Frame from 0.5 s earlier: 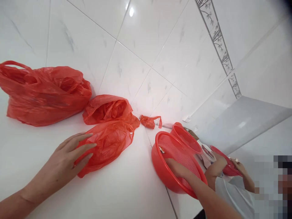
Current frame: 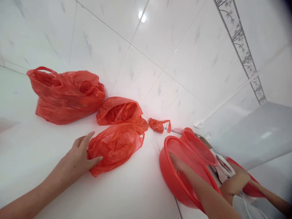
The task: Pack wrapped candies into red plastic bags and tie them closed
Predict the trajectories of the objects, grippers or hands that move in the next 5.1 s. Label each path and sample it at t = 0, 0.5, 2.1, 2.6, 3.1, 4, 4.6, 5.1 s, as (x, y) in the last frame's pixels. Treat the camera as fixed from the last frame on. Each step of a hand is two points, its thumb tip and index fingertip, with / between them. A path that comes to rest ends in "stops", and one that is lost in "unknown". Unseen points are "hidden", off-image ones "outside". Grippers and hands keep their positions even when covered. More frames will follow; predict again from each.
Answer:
red plastic bag: (115, 147) (117, 151) (120, 162) stops
dark red wrapped candies: hidden hidden hidden hidden (183, 161) (125, 162) stops
left hand: (100, 148)/(92, 133) (99, 149)/(95, 139) (100, 154)/(100, 148) stops

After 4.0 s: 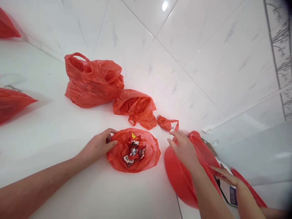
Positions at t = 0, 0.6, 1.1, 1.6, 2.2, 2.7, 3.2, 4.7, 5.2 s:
red plastic colander: (189, 173) (189, 173) (189, 173) (189, 173) (201, 184) (200, 186) (203, 180) stops
red plastic bag: (134, 150) (133, 150) (133, 150) (133, 150) (132, 150) (133, 150) (134, 152) (142, 144) (139, 140)
left hand: (116, 141)/(117, 136) (117, 141)/(116, 135) (118, 141)/(117, 135) (117, 141)/(117, 136) (119, 141)/(117, 135) (118, 141)/(117, 136) (117, 146)/(118, 133) (138, 143)/(130, 121) (132, 128)/(131, 127)

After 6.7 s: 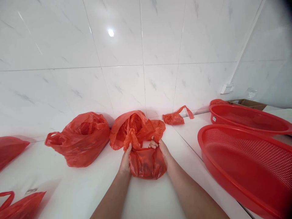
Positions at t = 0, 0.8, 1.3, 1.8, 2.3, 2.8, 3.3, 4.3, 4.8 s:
red plastic bag: (147, 158) (147, 170) (150, 171) (149, 171) (149, 169) (149, 168) (138, 163) (147, 167) (147, 167)
left hand: (132, 142)/(143, 143) (140, 148)/(141, 145) (149, 155)/(139, 139) (135, 146)/(143, 145) (141, 149)/(138, 149) (139, 148)/(140, 148) (120, 147)/(121, 146) (132, 146)/(134, 143) (131, 147)/(134, 143)
right hand: (154, 137)/(155, 140) (140, 155)/(138, 141) (143, 147)/(145, 149) (150, 142)/(143, 146) (146, 148)/(143, 144) (150, 142)/(146, 142) (150, 142)/(148, 140) (149, 148)/(146, 146) (145, 152)/(143, 146)

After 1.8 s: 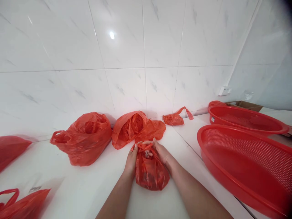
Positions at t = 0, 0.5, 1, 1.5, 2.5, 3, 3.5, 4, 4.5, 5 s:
red plastic bag: (151, 168) (151, 167) (151, 166) (140, 162) (149, 166) (149, 166) (150, 164) (153, 155) (157, 162) (160, 168)
left hand: (138, 144)/(145, 144) (143, 148)/(140, 148) (141, 147)/(142, 147) (123, 146)/(123, 145) (134, 145)/(136, 142) (133, 145)/(136, 143) (138, 148)/(139, 147) (131, 144)/(134, 144) (149, 151)/(148, 149) (149, 174)/(153, 163)
right hand: (152, 141)/(145, 145) (147, 148)/(144, 143) (152, 142)/(148, 141) (151, 142)/(149, 139) (150, 147)/(148, 145) (147, 151)/(145, 145) (153, 142)/(149, 140) (170, 140)/(167, 134) (168, 141)/(165, 137) (164, 142)/(161, 139)

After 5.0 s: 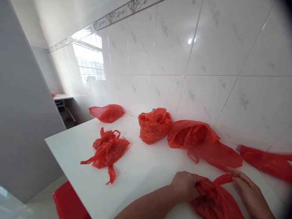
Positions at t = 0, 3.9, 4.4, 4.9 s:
red plastic bag: (217, 200) hidden (137, 154) (137, 154)
left hand: (203, 192)/(211, 186) (192, 202)/(194, 185) (204, 196)/(200, 177) (195, 169)/(193, 160)
right hand: (233, 177)/(228, 170) (238, 188)/(233, 181) (283, 200)/(268, 191) (277, 203)/(287, 200)

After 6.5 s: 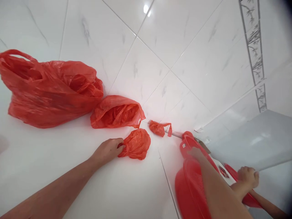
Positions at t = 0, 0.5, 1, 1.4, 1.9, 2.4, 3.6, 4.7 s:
red plastic colander: (194, 192) (194, 192) (194, 192) (194, 192) (194, 192) (211, 205) (204, 157) (204, 157)
crumpled red plastic bag: (136, 144) (137, 145) (136, 144) (129, 156) (127, 162) (127, 161) (127, 153) (118, 176)
left hand: (122, 146)/(119, 150) (121, 146)/(117, 148) (121, 145)/(117, 148) (116, 174)/(109, 177) (114, 185)/(105, 190) (115, 184)/(106, 188) (114, 169)/(115, 173) (98, 163)/(101, 159)

